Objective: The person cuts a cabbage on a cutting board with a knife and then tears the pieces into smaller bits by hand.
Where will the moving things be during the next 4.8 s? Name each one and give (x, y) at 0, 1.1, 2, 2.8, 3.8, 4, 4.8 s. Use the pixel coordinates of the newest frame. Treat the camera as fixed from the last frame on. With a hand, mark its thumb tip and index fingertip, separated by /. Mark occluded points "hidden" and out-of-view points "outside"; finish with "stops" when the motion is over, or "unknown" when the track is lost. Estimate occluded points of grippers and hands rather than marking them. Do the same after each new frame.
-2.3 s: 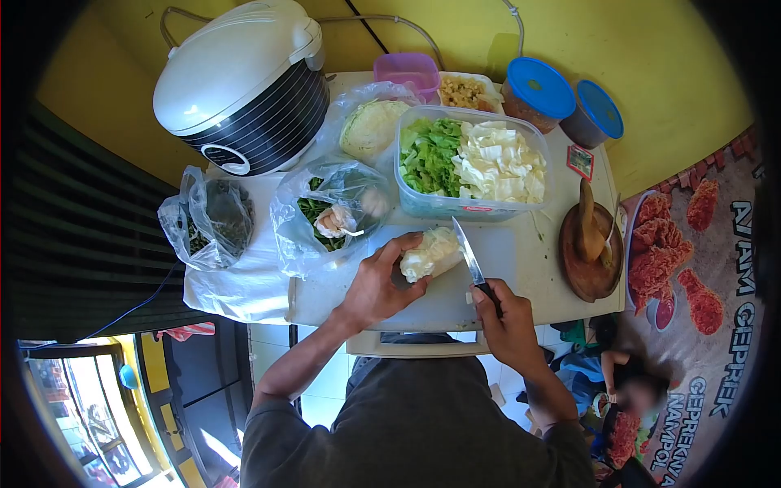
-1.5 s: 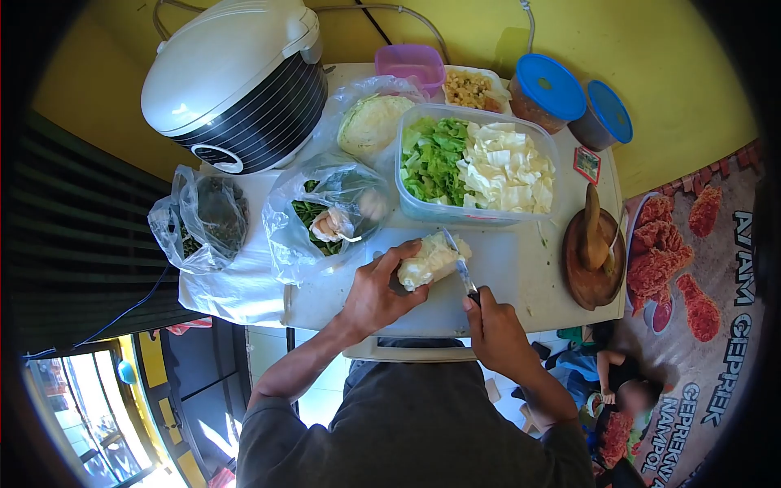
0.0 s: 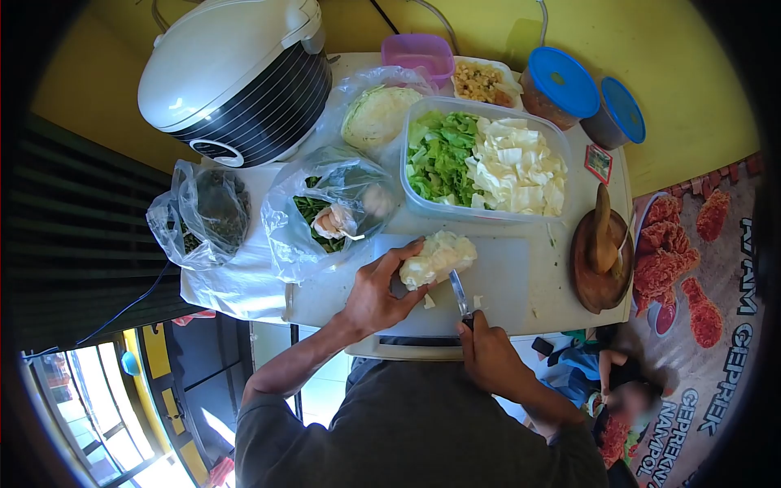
black-handled kitchen knife: (461, 299) (452, 293) (442, 279) (455, 285) (492, 272) (482, 270) (458, 289)
pale cabbage chunk: (437, 259) (435, 253) (437, 255) (430, 244) (436, 244) (437, 242) (445, 241)
left hand: (428, 287)/(416, 247) (425, 280)/(409, 250) (428, 283)/(412, 255) (420, 271)/(402, 245) (435, 273)/(426, 225) (435, 261)/(434, 224) (432, 257)/(426, 228)
right hand: (458, 327)/(471, 327) (449, 308)/(464, 306) (450, 311)/(465, 308) (469, 322)/(485, 320) (498, 300)/(500, 313) (489, 295)/(485, 310) (456, 303)/(460, 320)

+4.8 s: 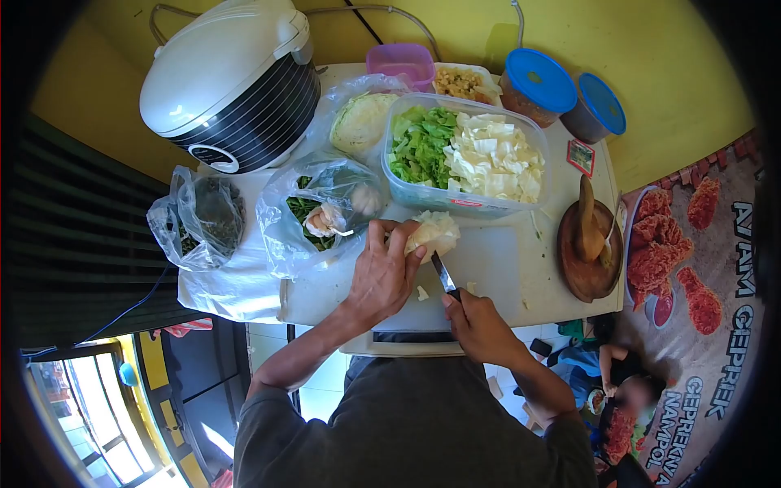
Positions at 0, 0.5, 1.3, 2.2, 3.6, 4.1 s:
black-handled kitchen knife: (445, 279) (490, 277) (535, 267) stops
pale cabbage chunk: (431, 234) (424, 236) (428, 256) (431, 276) stops
left hand: (419, 250)/(412, 223) (422, 257)/(403, 213) (432, 298)/(414, 233) (428, 274)/(422, 232) (422, 250)/(433, 256) (422, 248)/(435, 259)
right hand: (445, 295)/(451, 313) (498, 299)/(506, 307) (472, 278)/(474, 260) (435, 291)/(441, 261) (425, 292)/(440, 276) (440, 281)/(443, 280)

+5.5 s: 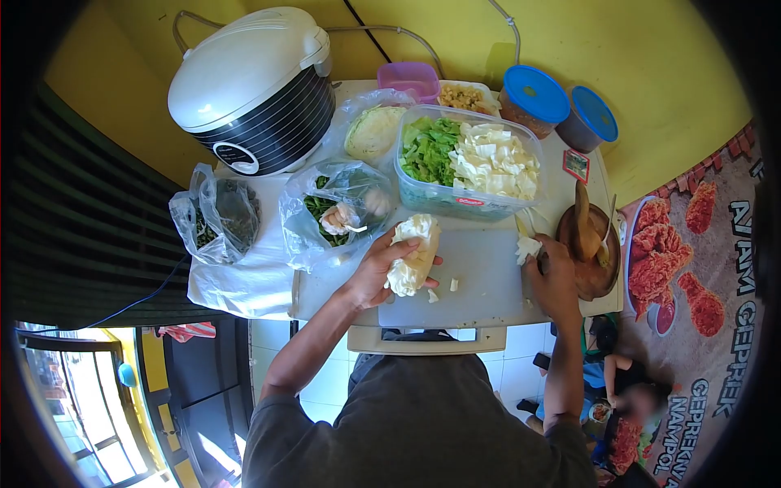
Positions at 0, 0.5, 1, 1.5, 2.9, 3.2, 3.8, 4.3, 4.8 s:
pale cabbage chunk: (412, 254) (421, 268) (417, 270) (416, 270) (410, 270) (414, 265) stops
left hand: (411, 232)/(428, 228) (403, 225)/(441, 243) (406, 219)/(445, 242) (402, 215)/(443, 239) (390, 211)/(440, 249) (384, 207)/(444, 246) (391, 207)/(445, 244) (396, 210)/(445, 243) (402, 216)/(442, 237)
right hand: (533, 260)/(539, 235) (451, 285)/(433, 271) (446, 287)/(436, 274) (438, 284)/(432, 269) (430, 281)/(426, 266) (458, 268)/(458, 255) (532, 229)/(534, 214) (521, 216)/(527, 201) (460, 301)/(454, 288)

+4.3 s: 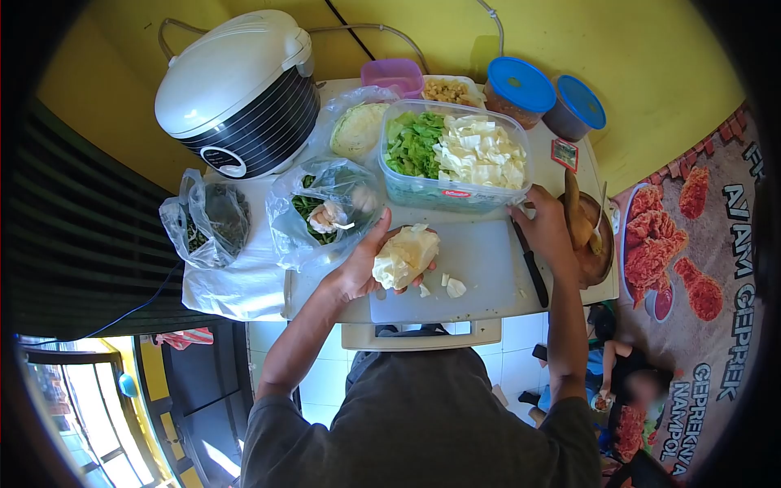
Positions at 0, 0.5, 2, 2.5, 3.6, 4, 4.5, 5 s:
pale cabbage chunk: (405, 256) (406, 255) (418, 249) (421, 252) (410, 264) (412, 266) (417, 268) (405, 260)
left hand: (382, 205)/(434, 236) (389, 212)/(431, 231) (415, 243)/(402, 206) (424, 277)/(405, 208) (424, 285)/(400, 200) (426, 295)/(407, 198) (421, 300)/(416, 198) (410, 289)/(397, 189)
right hand: (510, 207)/(515, 191) (451, 294)/(445, 282) (421, 291)/(432, 243) (437, 287)/(438, 245) (436, 301)/(423, 261) (450, 288)/(432, 261) (444, 269)/(430, 262) (476, 233)/(468, 225)

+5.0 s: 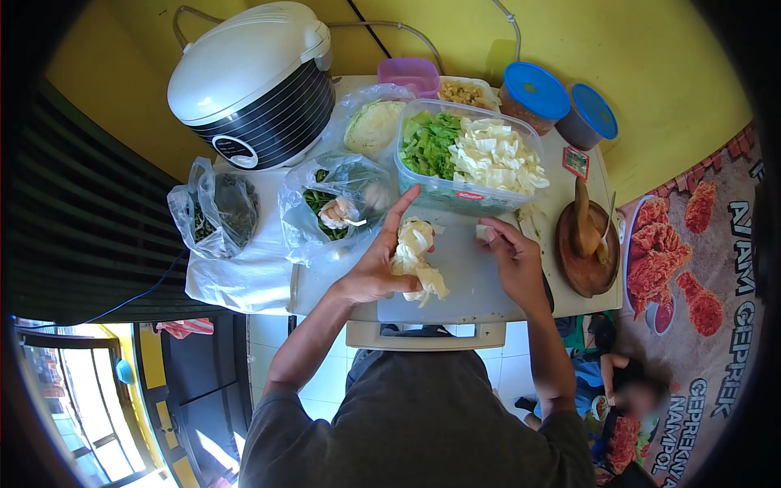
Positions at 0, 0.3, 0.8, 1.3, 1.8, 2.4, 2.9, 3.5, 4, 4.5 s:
torn cabbage leaf: hidden hidden hidden hidden hidden hidden (485, 259) (487, 242) stops
left hand: (420, 289)/(411, 188) (420, 282)/(410, 189) (428, 285)/(421, 193) (413, 286)/(410, 198) (403, 286)/(419, 200) (437, 293)/(422, 201) (415, 300)/(418, 205) (410, 273)/(411, 202) (428, 264)/(410, 202) (420, 276)/(410, 199)
right hand: (487, 236)/(479, 228) (477, 256)/(482, 231) (442, 278)/(438, 266) (515, 236)/(514, 218) (446, 312)/(439, 268) (450, 289)/(442, 272) (483, 263)/(470, 260) (500, 256)/(501, 227) (475, 265)/(473, 237) (442, 293)/(441, 255)

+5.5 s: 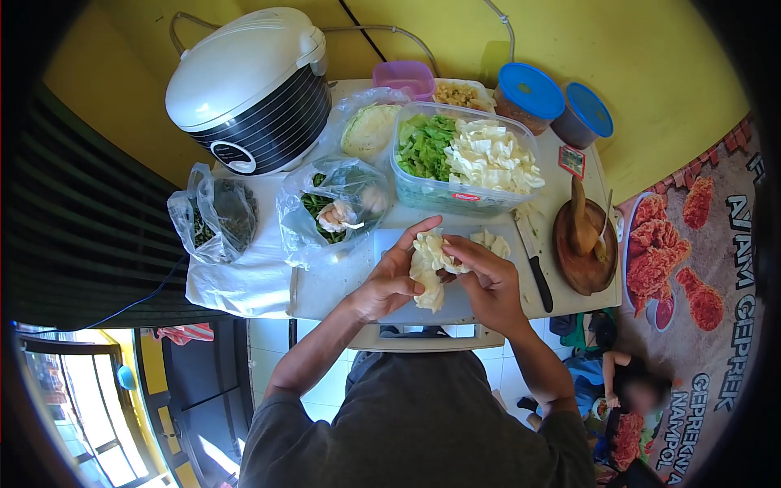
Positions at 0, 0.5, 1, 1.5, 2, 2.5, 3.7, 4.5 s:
torn cabbage leaf: hidden hidden (464, 261) (491, 256) hidden hidden (489, 265) hidden
left hand: (423, 293)/(437, 218) (439, 263)/(437, 217) (430, 255)/(428, 206) (418, 251)/(435, 217) (427, 252)/(447, 219) (438, 265)/(451, 227) (410, 239)/(446, 221) (445, 273)/(438, 236)
right hand: (458, 274)/(443, 247) (439, 282)/(452, 257) (464, 264)/(477, 261) (498, 250)/(502, 237) (447, 280)/(445, 237) (443, 282)/(446, 252) (488, 231)/(494, 214) (452, 267)/(459, 252)

